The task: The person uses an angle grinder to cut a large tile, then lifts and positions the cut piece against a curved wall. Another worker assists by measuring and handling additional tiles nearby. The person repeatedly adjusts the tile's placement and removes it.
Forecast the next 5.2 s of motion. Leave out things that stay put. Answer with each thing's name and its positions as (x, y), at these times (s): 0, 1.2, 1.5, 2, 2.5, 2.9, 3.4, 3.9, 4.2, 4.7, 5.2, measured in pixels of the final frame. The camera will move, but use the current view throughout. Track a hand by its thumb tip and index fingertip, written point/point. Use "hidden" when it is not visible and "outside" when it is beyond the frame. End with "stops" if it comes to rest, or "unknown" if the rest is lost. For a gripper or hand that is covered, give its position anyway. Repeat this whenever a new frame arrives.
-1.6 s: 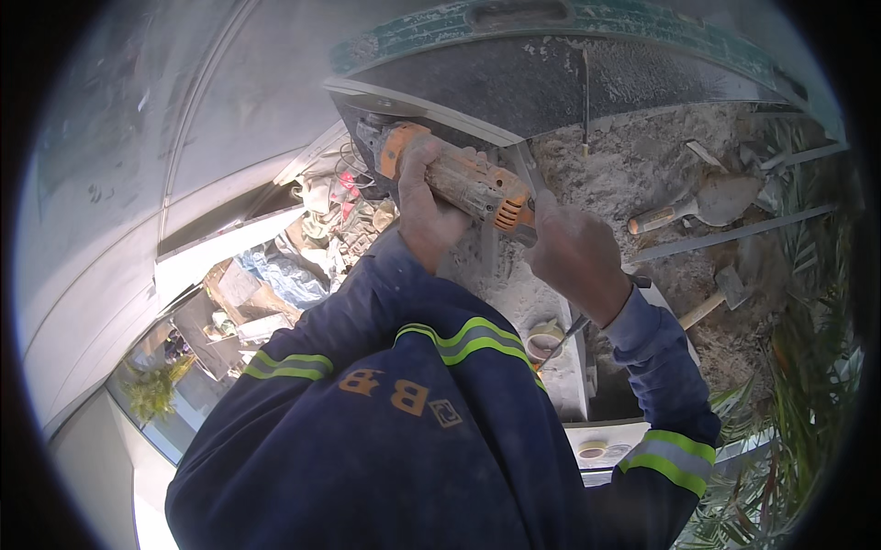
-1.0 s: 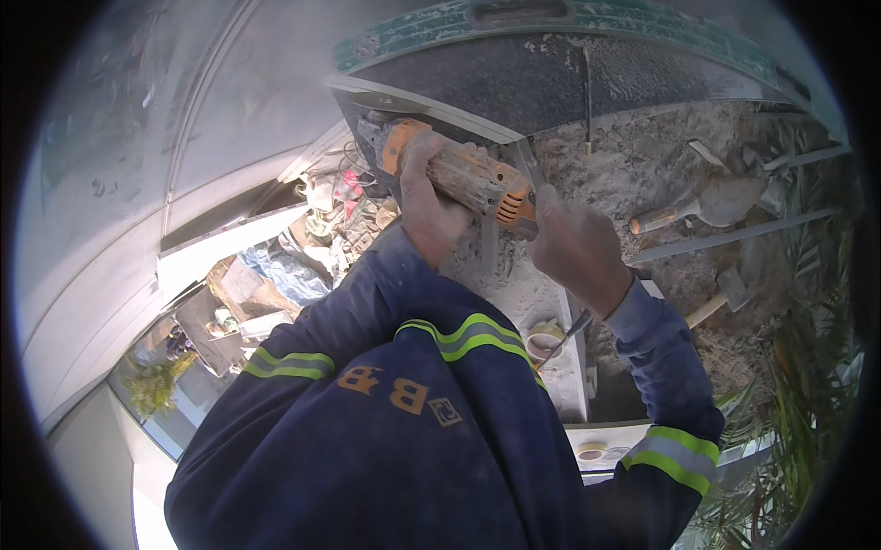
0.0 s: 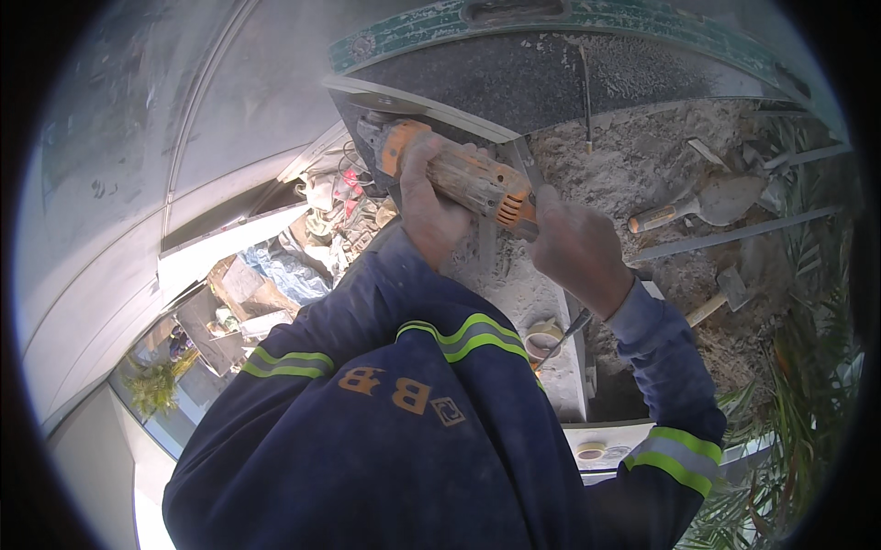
orange angle grinder: (453, 169) (464, 174) (482, 183) (491, 187) (473, 175) (472, 173) (499, 192) (491, 185) (471, 173) (494, 187) (501, 194)
left hand: (433, 142)/(456, 140) (446, 148)/(462, 141) (464, 154)/(474, 148) (475, 159)/(481, 154) (452, 146)/(465, 141) (447, 145)/(462, 140) (484, 164)/(491, 157) (474, 160)/(482, 149) (445, 145)/(462, 138) (476, 158)/(481, 150) (487, 165)/(494, 158)
right hand: (549, 222)/(548, 216) (559, 223)/(561, 219) (573, 235)/(577, 230) (580, 241)/(586, 234) (566, 224)/(566, 219) (559, 223)/(563, 219) (578, 248)/(592, 244) (578, 236)/(579, 233) (560, 221)/(562, 215) (580, 243)/(584, 235) (589, 255)/(592, 235)

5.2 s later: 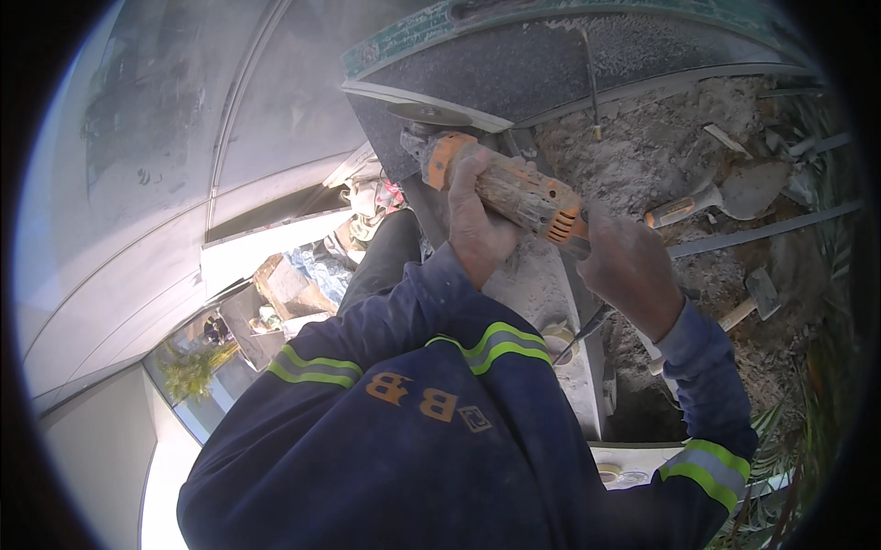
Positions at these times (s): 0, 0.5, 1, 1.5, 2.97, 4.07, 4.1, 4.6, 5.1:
orange angle grinder: (500, 184) (505, 188) (510, 189) (514, 193) (528, 199) (530, 205) (530, 206) (520, 196) (508, 186)
left hand: (480, 154)/(497, 152) (489, 157)/(503, 156) (495, 161)/(507, 158) (502, 163)/(515, 161) (517, 170)/(528, 168) (519, 175)/(532, 174) (519, 176)/(532, 175) (509, 166)/(524, 164) (495, 161)/(511, 159)
right hand: (595, 249)/(598, 226) (596, 253)/(605, 238) (596, 254)/(610, 240) (600, 252)/(616, 243) (618, 265)/(629, 251) (620, 269)/(631, 257) (619, 271)/(630, 257) (617, 263)/(622, 249) (595, 249)/(610, 240)

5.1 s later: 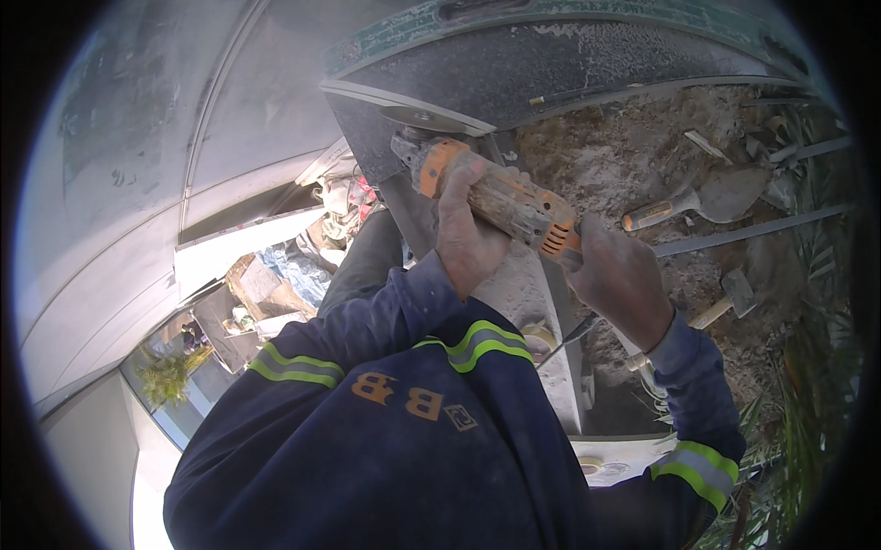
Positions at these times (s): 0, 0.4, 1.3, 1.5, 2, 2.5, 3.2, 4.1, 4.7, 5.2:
orange angle grinder: (489, 190) (474, 180) (444, 164) (441, 162) (442, 162) (449, 167) (456, 171) (460, 172) (464, 173) (477, 181)
left hand: (477, 165)/(491, 162) (460, 156)/(477, 154) (425, 137)/(443, 135) (421, 135)/(441, 134) (422, 136)/(443, 134) (431, 139)/(447, 137) (437, 142)/(451, 137) (445, 144)/(459, 140) (450, 144)/(465, 141) (460, 154)/(474, 148)
right hand: (574, 252)/(589, 243) (565, 239)/(574, 236) (541, 215)/(541, 208) (538, 213)/(538, 206) (537, 217)/(539, 207) (541, 221)/(545, 214) (545, 220)/(551, 217) (550, 224)/(555, 219) (552, 230)/(562, 220) (572, 239)/(574, 234)

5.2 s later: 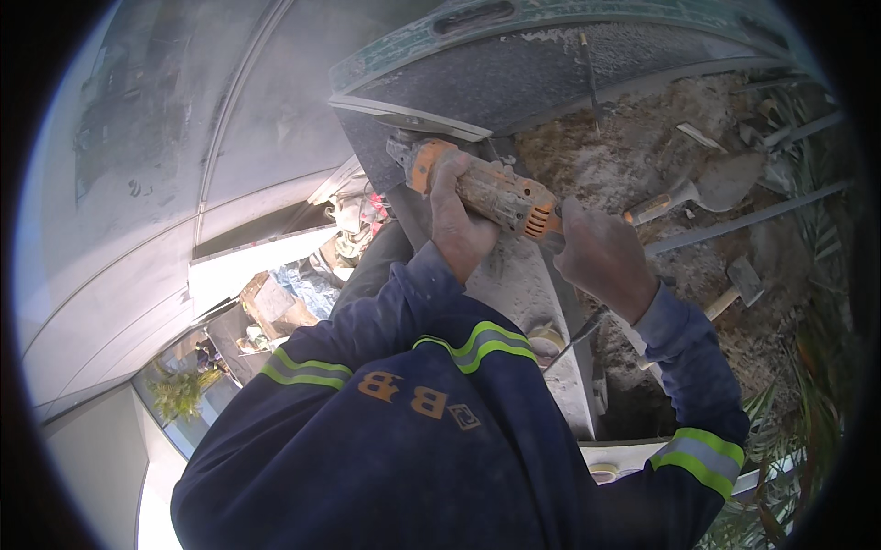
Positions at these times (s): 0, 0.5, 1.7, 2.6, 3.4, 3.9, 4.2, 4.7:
left hand: (461, 159)/(475, 155) (453, 152)/(466, 149) (464, 157)/(480, 156) (467, 156)/(482, 155) (478, 162)/(491, 160) stops
right hand: (573, 236)/(574, 230) (560, 222)/(562, 216) (573, 239)/(576, 226) (579, 234)/(577, 226) (587, 247)/(588, 235) (587, 242)/(586, 234) stops

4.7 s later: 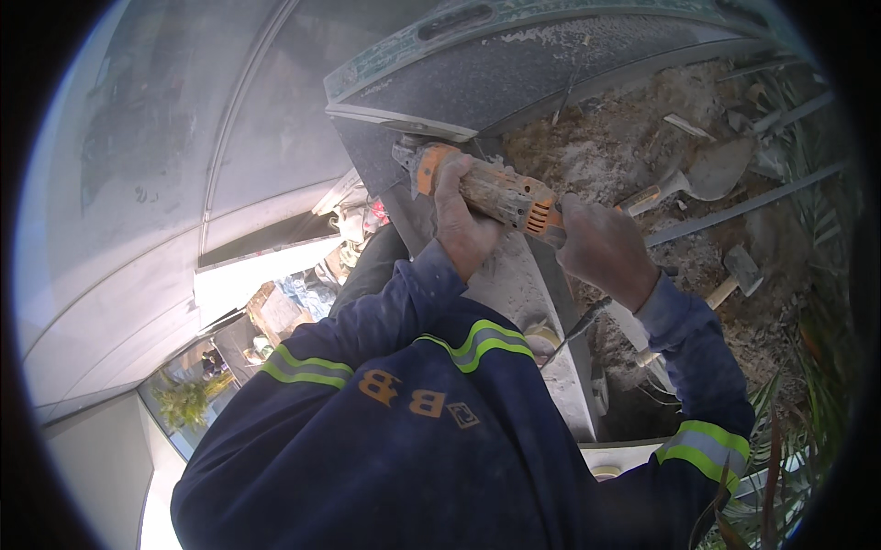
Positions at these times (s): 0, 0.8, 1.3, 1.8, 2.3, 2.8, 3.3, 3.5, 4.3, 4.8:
orange angle grinder: (480, 186) (484, 187) (484, 187) (485, 188) (489, 190) (493, 192) (455, 192) (439, 193) (457, 216) (477, 253)
left hand: (464, 158)/(481, 159) (467, 161)/(484, 160) (469, 160)/(484, 161) (469, 160)/(486, 159) (474, 163)/(485, 160) (479, 166)/(490, 164) (437, 169)/(456, 160) (420, 173)/(443, 154) (446, 190)/(484, 184) (465, 244)/(503, 245)
right hand: (575, 233)/(576, 225) (566, 237)/(577, 224) (568, 236)/(575, 223) (568, 232)/(578, 222) (580, 240)/(585, 227) (590, 245)/(589, 231) (555, 255)/(564, 234) (522, 282)/(547, 254) (444, 321)/(455, 332) (439, 322)/(449, 327)

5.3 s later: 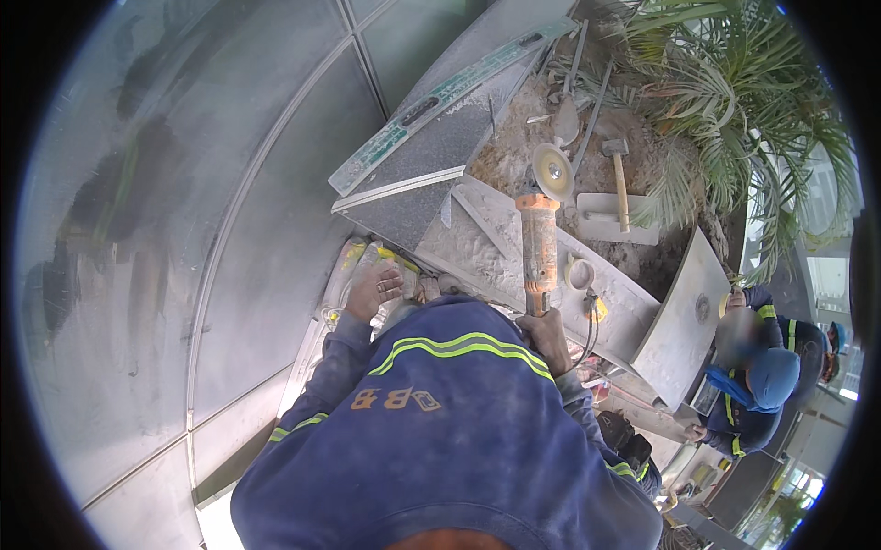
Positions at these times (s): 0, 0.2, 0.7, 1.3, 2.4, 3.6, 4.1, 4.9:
orange angle grinder: (540, 236) (544, 242) (536, 246) (530, 242) (543, 243) (599, 281) (606, 280) (613, 294)
triangular dark gray tile piece: (403, 212) (403, 212) (403, 212) (404, 211) (390, 257) (451, 267) (461, 261) (473, 259)
left hand: (389, 260)/(392, 264) (377, 241)/(383, 248) (399, 224)/(402, 237) (404, 225)/(402, 232) (382, 282)/(382, 269) (414, 272)/(414, 267) (425, 268)/(429, 261) (433, 268)/(438, 261)
right hand: (521, 322)/(525, 333) (522, 324)/(524, 340) (512, 328)/(515, 337) (512, 323)/(516, 335) (519, 324)/(522, 335) (547, 333)/(545, 341) (554, 325)/(552, 335) (563, 329)/(562, 338)

